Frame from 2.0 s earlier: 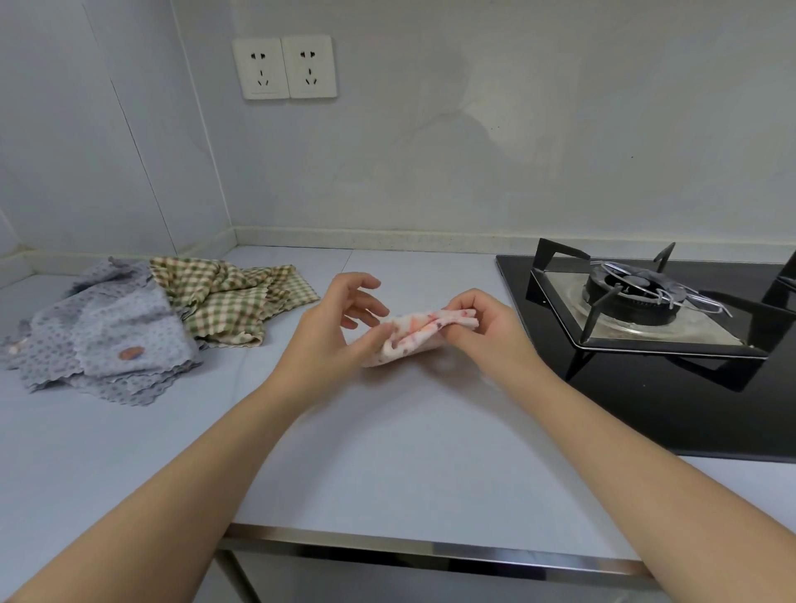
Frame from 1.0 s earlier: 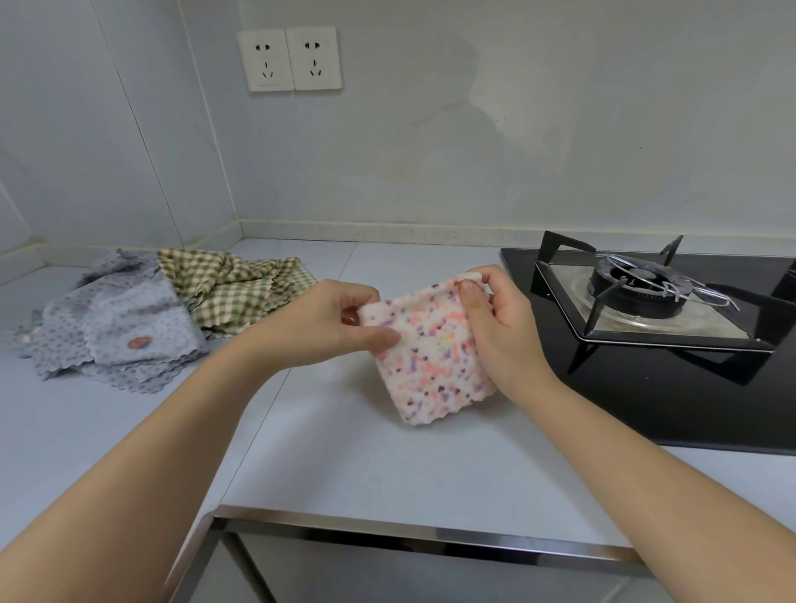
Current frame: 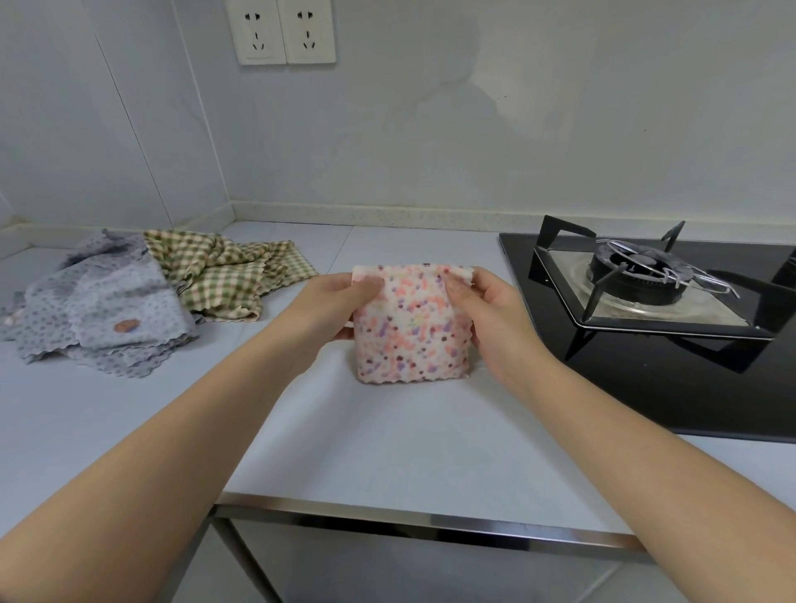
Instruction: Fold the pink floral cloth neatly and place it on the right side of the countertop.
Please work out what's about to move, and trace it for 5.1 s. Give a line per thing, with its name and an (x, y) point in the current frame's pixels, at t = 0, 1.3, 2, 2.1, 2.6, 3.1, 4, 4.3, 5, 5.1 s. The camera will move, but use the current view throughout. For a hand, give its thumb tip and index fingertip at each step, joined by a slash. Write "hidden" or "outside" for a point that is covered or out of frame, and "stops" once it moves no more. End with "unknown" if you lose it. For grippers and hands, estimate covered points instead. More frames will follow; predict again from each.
pink floral cloth: (413, 323) (448, 208) outside outside outside outside outside outside outside outside
left hand: (378, 279)/(389, 294) (396, 185)/(415, 196) (737, 102)/(748, 150) outside outside outside outside outside outside outside
right hand: (444, 278)/(436, 287) (491, 147)/(479, 182) outside outside outside outside outside outside outside outside

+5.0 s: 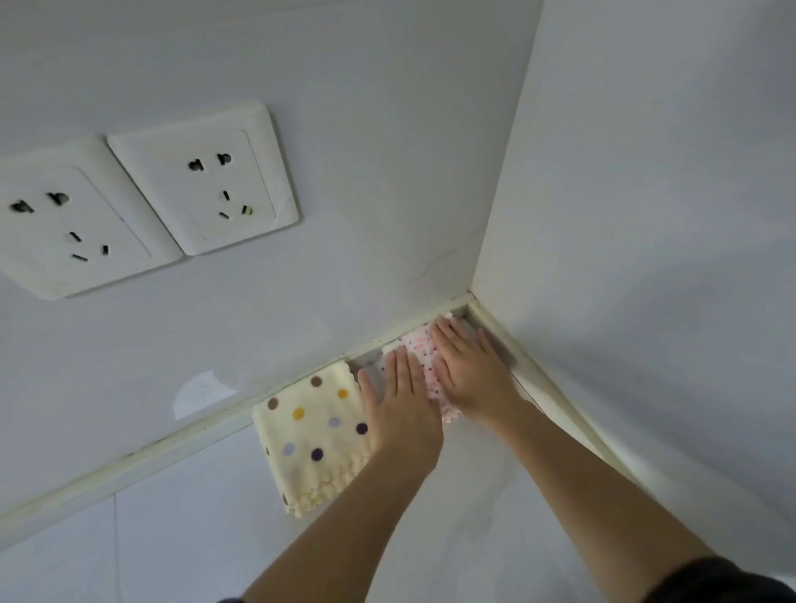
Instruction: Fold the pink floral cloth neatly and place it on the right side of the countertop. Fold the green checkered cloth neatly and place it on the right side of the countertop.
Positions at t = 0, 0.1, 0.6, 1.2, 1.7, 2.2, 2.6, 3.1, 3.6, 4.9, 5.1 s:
pink floral cloth: (424, 361) (424, 363) (438, 374) (438, 374) hidden hidden hidden hidden hidden hidden hidden
left hand: (429, 391)/(406, 347) (429, 393)/(407, 353) outside unknown
right hand: (438, 354)/(436, 327) (438, 363)/(435, 327) (310, 565)/(327, 490) unknown

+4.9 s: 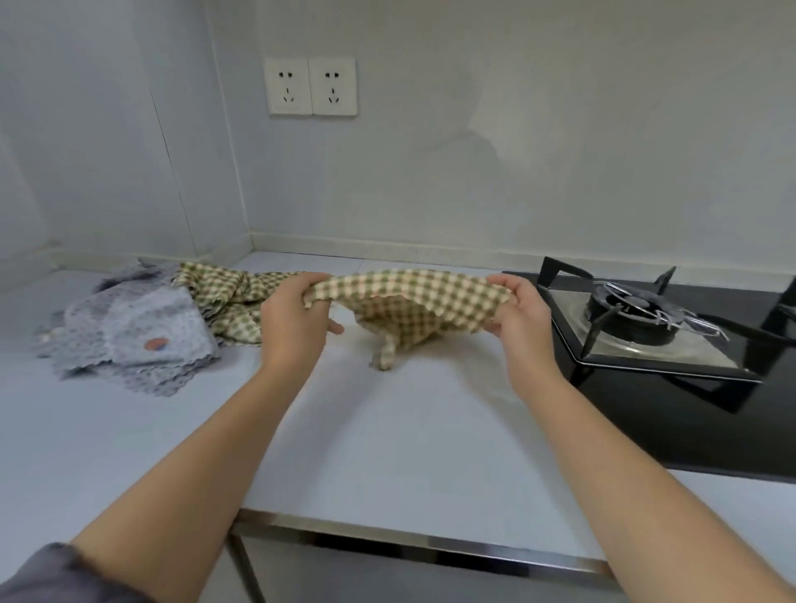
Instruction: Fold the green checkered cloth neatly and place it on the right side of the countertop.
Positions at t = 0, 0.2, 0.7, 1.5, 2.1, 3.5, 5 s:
green checkered cloth: (408, 305) (416, 294) (429, 295) (419, 381) (410, 354) (411, 328) (423, 361)
left hand: (312, 302)/(330, 276) (315, 283)/(335, 244) (320, 230)/(337, 197) (327, 305)/(326, 295) (404, 364)/(384, 357) (335, 304)/(320, 326) (398, 336)/(393, 313)
right hand: (496, 314)/(482, 283) (506, 289)/(511, 260) (529, 263)/(534, 241) (463, 327)/(483, 282) (446, 347)/(432, 335) (484, 307)/(487, 329) (449, 326)/(450, 297)

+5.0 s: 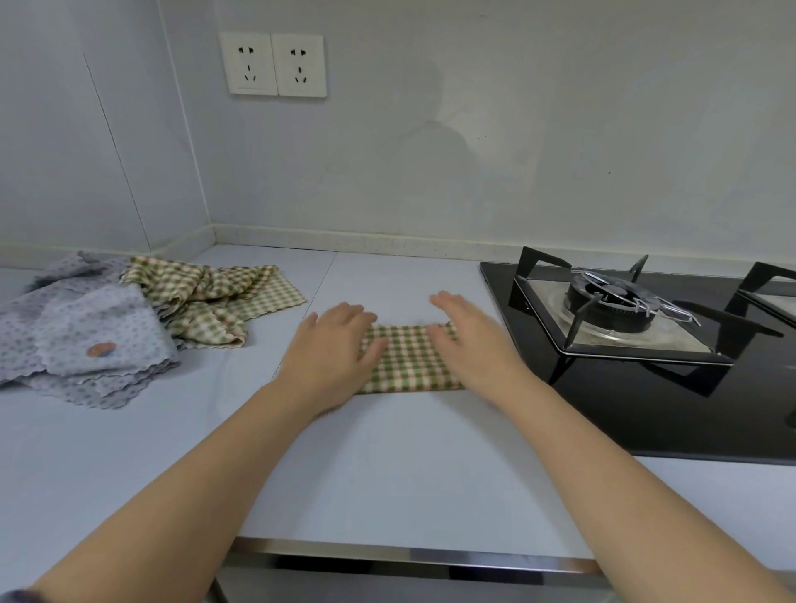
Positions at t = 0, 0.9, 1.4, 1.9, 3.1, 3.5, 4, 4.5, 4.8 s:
green checkered cloth: (405, 358) (394, 372) (407, 344) (401, 340) (397, 353) (415, 357) (397, 337) (393, 334) (399, 318)
left hand: (379, 332)/(372, 308) (348, 312)/(333, 328) (387, 364)/(377, 362) (319, 345)/(349, 320) (346, 330)/(344, 339) (408, 360)/(398, 354) (380, 351)/(390, 348) (383, 347)/(386, 346) (353, 298)/(359, 311)
right hand: (433, 321)/(432, 289) (439, 330)/(427, 316) (461, 353)/(420, 318) (425, 357)/(399, 342) (440, 330)/(445, 348) (455, 343)/(419, 330) (443, 355)/(416, 317) (426, 364)/(411, 329) (428, 329)/(433, 331)

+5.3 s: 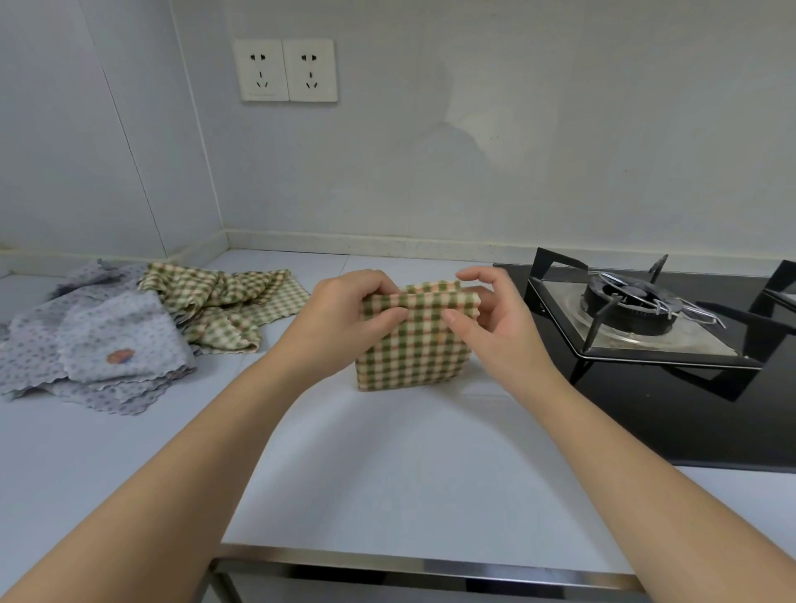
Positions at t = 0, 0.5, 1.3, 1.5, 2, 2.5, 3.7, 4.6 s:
green checkered cloth: (415, 338) (412, 347) (430, 345) (431, 337) (419, 351) (420, 353) (437, 374) (423, 361)
left hand: (403, 307)/(400, 306) (398, 320)/(404, 315) (394, 315)/(379, 310) (382, 306)/(380, 286) (375, 296)/(370, 331) (362, 299)/(367, 328) (390, 383)/(396, 390) (373, 308)/(379, 336)
right hand: (440, 313)/(452, 282) (432, 326)/(439, 317) (445, 310)/(477, 308) (455, 301)/(469, 269) (448, 296)/(448, 304) (447, 307)/(433, 317) (443, 309)/(434, 328) (453, 315)/(455, 340)

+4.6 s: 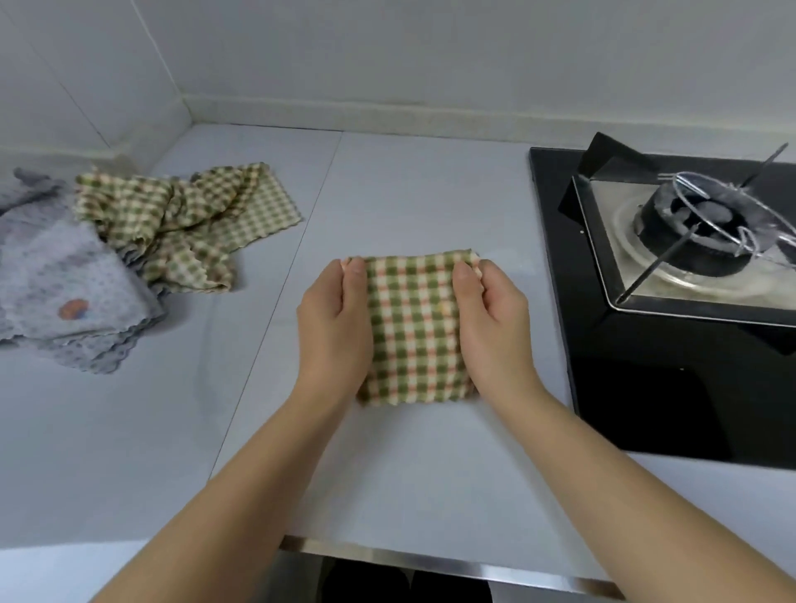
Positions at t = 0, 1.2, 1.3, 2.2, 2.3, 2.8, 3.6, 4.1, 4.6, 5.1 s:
green checkered cloth: (413, 328) (422, 7) (396, 69) outside outside outside outside outside outside outside
left hand: (353, 258)/(359, 300) outside/(340, 31) (307, 15)/(333, 65) outside outside outside outside outside outside outside
right hand: (458, 266)/(456, 301) outside (493, 19)/(445, 63) outside outside outside outside outside outside outside

